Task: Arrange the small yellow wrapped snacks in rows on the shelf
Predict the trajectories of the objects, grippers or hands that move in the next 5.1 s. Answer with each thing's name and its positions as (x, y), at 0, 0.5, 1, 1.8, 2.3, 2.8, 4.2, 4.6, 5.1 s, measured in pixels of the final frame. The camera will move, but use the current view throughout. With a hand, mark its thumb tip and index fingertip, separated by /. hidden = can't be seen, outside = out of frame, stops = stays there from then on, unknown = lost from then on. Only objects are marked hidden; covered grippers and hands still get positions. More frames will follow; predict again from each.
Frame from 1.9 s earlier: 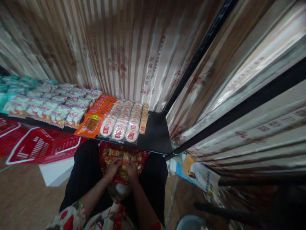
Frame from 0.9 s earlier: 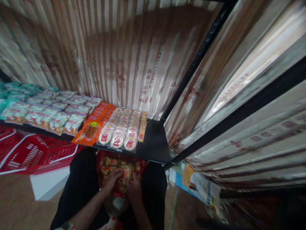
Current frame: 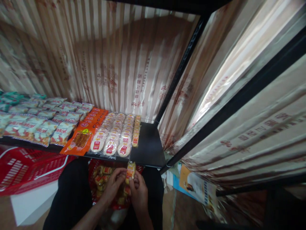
small yellow wrapped snack: (131, 171) (138, 156) (138, 149) (137, 143) stops
left hand: (126, 175)/(128, 172) (133, 167)/(135, 161) (133, 161)/(138, 155) (133, 157)/(137, 149) (131, 159)/(136, 149) (129, 157)/(137, 147) (130, 156)/(136, 147) (130, 155)/(136, 147) (133, 156)/(135, 147)
right hand: (131, 177)/(132, 170) (138, 163)/(139, 157) (139, 156)/(140, 151) (139, 149)/(139, 145) (138, 148)/(138, 144) (137, 148)/(137, 143) (138, 137)/(139, 134) (141, 133)/(141, 132) (141, 133)/(141, 132)

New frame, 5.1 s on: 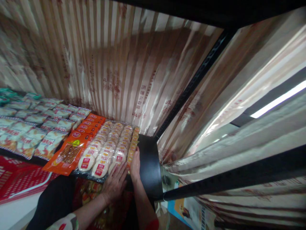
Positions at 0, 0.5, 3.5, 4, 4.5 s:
small yellow wrapped snack: (130, 158) (129, 165) stops
small yellow wrapped snack: hidden hidden (99, 215) (103, 214) (106, 213)
left hand: (124, 179)/(128, 168) (124, 181)/(128, 169) (97, 210)/(99, 211) (103, 213)/(102, 213) (104, 216)/(102, 215)
right hand: (137, 152)/(137, 147) (145, 171)/(142, 164) (105, 205)/(106, 203) (109, 202)/(111, 196) (110, 205)/(113, 199)

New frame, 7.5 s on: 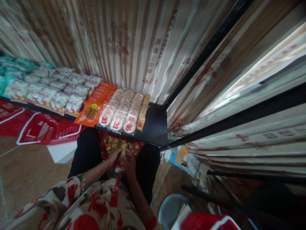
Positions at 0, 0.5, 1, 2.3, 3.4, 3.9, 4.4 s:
small yellow wrapped snack: (123, 151) (123, 151) (123, 150) (133, 149) (142, 127) stops
right hand: (125, 156)/(125, 150) (127, 156)/(125, 151) (127, 156)/(125, 152) (134, 155)/(135, 150) (143, 133)/(144, 129) (142, 132)/(143, 128) (143, 132)/(145, 127)

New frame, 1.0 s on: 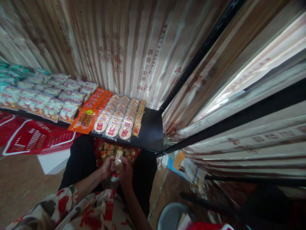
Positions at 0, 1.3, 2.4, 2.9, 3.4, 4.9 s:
small yellow wrapped snack: (119, 157) (129, 156) (137, 133) stops
right hand: (122, 164)/(120, 159) (130, 163)/(131, 157) (138, 139)/(140, 134) (137, 138)/(139, 134) (139, 137)/(141, 132) (139, 137)/(141, 133)

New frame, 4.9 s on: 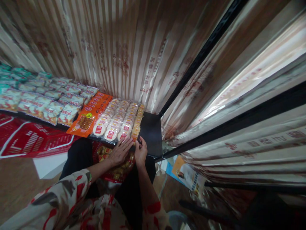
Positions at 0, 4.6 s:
left hand: (127, 151)/(134, 143) (118, 159)/(120, 150)

